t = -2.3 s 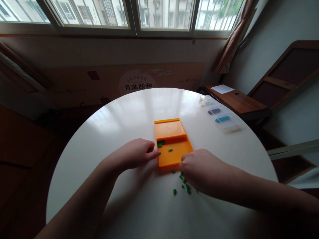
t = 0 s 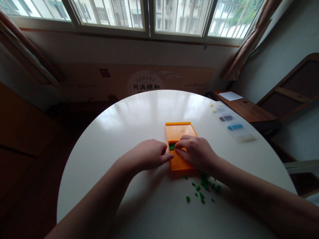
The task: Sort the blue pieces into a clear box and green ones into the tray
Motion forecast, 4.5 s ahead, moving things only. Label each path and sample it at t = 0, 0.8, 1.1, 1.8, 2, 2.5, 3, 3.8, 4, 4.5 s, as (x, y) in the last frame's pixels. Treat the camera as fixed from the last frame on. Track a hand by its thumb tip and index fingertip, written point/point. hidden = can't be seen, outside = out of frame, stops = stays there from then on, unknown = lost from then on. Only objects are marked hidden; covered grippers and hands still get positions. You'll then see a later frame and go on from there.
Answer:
right hand: (178, 148)/(177, 150) (180, 148)/(180, 149) (179, 148)/(179, 149) (180, 147)/(179, 150) (180, 148)/(179, 150) (180, 146)/(180, 148) (215, 163)/(209, 170) (222, 174)/(214, 183) (222, 174)/(220, 186) (208, 174)/(209, 182)

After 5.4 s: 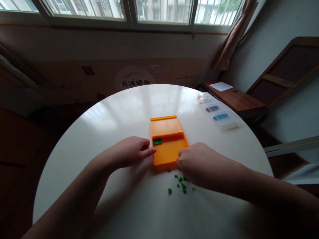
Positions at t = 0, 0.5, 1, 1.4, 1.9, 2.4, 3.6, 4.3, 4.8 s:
small green brick: (179, 149) (178, 141) (171, 146) (170, 146) (170, 146) (167, 143) (161, 141) stops
right hand: (186, 169)/(189, 175) (183, 141)/(182, 145) (174, 144)/(171, 145) (176, 146)/(172, 147) (175, 146)/(170, 147) (170, 143)/(169, 144) (164, 140)/(164, 143) (168, 139)/(166, 140) (199, 166)/(196, 174)

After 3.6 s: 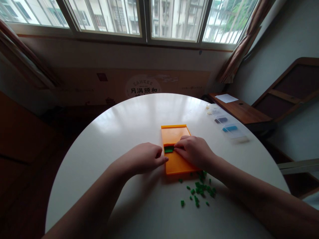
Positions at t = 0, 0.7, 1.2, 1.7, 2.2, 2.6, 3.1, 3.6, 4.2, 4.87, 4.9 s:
small green brick: hidden hidden hidden hidden hidden (206, 175) (210, 175) (211, 172) (213, 165) (189, 156) (188, 157)
right hand: (176, 148)/(175, 151) (180, 146)/(178, 148) (214, 178)/(212, 186) (218, 182)/(210, 183) (217, 180)/(206, 182) (220, 173)/(208, 176) (220, 175)/(211, 181) (222, 170)/(215, 175) (220, 166)/(212, 165) (196, 159)/(194, 160) (194, 158)/(193, 160)

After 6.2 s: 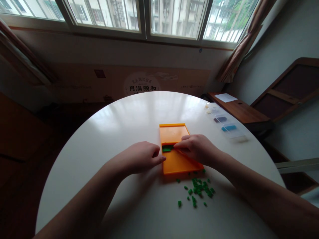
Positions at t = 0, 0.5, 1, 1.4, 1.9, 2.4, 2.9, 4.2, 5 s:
small green brick: hidden hidden hidden hidden hidden (196, 181) (197, 181) (184, 157) (183, 154)
right hand: (179, 149)/(174, 150) (180, 149)/(175, 150) (179, 150)/(175, 151) (179, 149)/(175, 150) (189, 150)/(183, 152) (210, 179)/(205, 188) (205, 179)/(205, 186) (189, 157)/(185, 159) (189, 154)/(184, 157)

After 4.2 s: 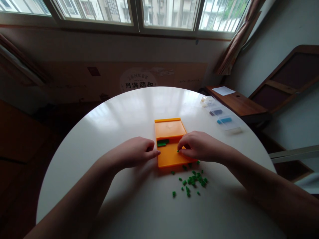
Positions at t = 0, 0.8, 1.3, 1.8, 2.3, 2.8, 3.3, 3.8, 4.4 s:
small green brick: (178, 151) (178, 148) (177, 146) (175, 144) (170, 141) stops
right hand: (183, 151)/(179, 153) (183, 148)/(178, 151) (179, 147)/(178, 147) (177, 143)/(175, 145) (175, 141)/(174, 143) (173, 140)/(173, 143) (181, 140)/(179, 141) (201, 172)/(203, 180) (200, 173)/(202, 180)

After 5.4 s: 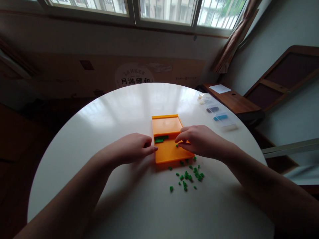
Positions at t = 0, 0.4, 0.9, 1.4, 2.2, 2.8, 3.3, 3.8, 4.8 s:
small green brick: (177, 146) (174, 143) (170, 139) stops
tiny green brick: (170, 168) (170, 168) (170, 168) (170, 168) (170, 168) (170, 168) (170, 169) (174, 155) (171, 174)
right hand: (181, 145)/(177, 147) (179, 141)/(173, 144) (174, 139)/(171, 140) (173, 138)/(174, 139) (172, 137)/(173, 138) (184, 164)/(187, 171) (177, 168)/(181, 172) (181, 155)/(180, 160) (196, 158)/(196, 168)

